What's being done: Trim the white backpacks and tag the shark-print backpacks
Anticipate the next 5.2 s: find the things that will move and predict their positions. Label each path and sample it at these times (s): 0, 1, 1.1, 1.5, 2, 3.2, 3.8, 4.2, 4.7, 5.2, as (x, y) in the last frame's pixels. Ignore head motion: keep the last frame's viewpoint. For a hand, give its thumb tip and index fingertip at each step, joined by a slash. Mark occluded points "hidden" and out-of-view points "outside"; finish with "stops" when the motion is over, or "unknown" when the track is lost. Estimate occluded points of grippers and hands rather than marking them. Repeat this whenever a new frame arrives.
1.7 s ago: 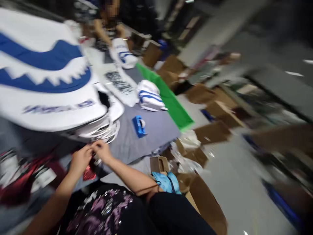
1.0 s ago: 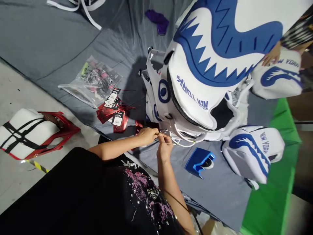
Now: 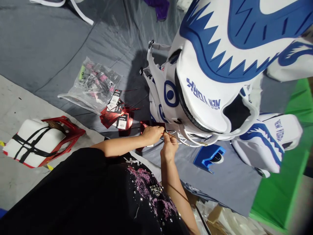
red and black hang tag set with barcode: hidden (115, 110) (115, 110) (112, 108) (124, 124) (141, 126) (155, 126) (149, 135) (155, 130) (160, 133)
left hand: (162, 133)/(162, 134) (124, 108)/(124, 110) (126, 107)/(125, 110) (120, 102)/(121, 104) (136, 124)/(136, 125) (150, 119)/(150, 120) (164, 118)/(166, 120) (151, 125)/(157, 117) (161, 124)/(161, 126) (166, 128)/(168, 129)
right hand: (166, 133)/(166, 134) (132, 117)/(129, 113) (131, 115)/(129, 110) (135, 112)/(134, 108) (146, 126)/(145, 122) (171, 130)/(174, 122) (165, 128)/(166, 133) (171, 128)/(171, 129) (171, 126)/(170, 128) (174, 125)/(173, 127)

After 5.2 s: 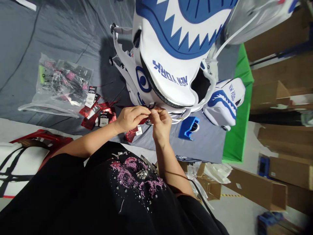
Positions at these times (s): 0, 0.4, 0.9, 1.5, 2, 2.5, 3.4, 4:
red and black hang tag set with barcode: (142, 120) (143, 119) (142, 120) (137, 120) (141, 120) (143, 123) (145, 129) (147, 128)
left hand: (146, 114)/(149, 114) (144, 113)/(146, 116) (143, 115)/(145, 117) (141, 114)/(141, 114) (142, 113)/(141, 113) (141, 112)/(142, 115) (145, 117)/(147, 119) (147, 119)/(149, 120)
right hand: (152, 109)/(152, 112) (151, 109)/(150, 113) (147, 110)/(148, 111) (147, 110)/(146, 112) (149, 110)/(147, 112) (149, 111)/(147, 112) (151, 117)/(148, 115) (152, 118)/(150, 116)

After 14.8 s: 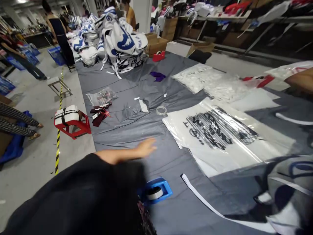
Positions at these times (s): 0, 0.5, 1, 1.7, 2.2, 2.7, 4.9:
bunch of red and black hang tags: (100, 114) (100, 114) (100, 114) (100, 114) (102, 113) (102, 111) (114, 112)
left hand: (160, 152)/(161, 145) (100, 134)/(103, 132) (88, 105)/(91, 102) (97, 98)/(100, 96) (108, 104)/(112, 102) (106, 101)/(113, 101) (112, 102)/(116, 104)

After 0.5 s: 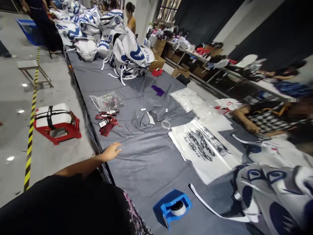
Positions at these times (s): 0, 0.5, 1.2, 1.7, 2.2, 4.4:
bunch of red and black hang tags: (107, 122) (107, 122) (107, 122) (109, 120) (109, 119) (123, 121)
left hand: (120, 149)/(121, 146) (97, 110)/(100, 107) (103, 102)/(105, 99) (116, 111)/(119, 109) (115, 107)/(122, 109) (121, 110)/(125, 112)

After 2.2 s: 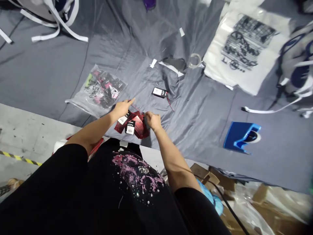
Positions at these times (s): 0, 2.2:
bunch of red and black hang tags: (132, 124) (148, 111)
left hand: (126, 108)/(134, 100) (137, 103)/(140, 99)
right hand: (147, 116)/(144, 116) (159, 106)/(160, 107)

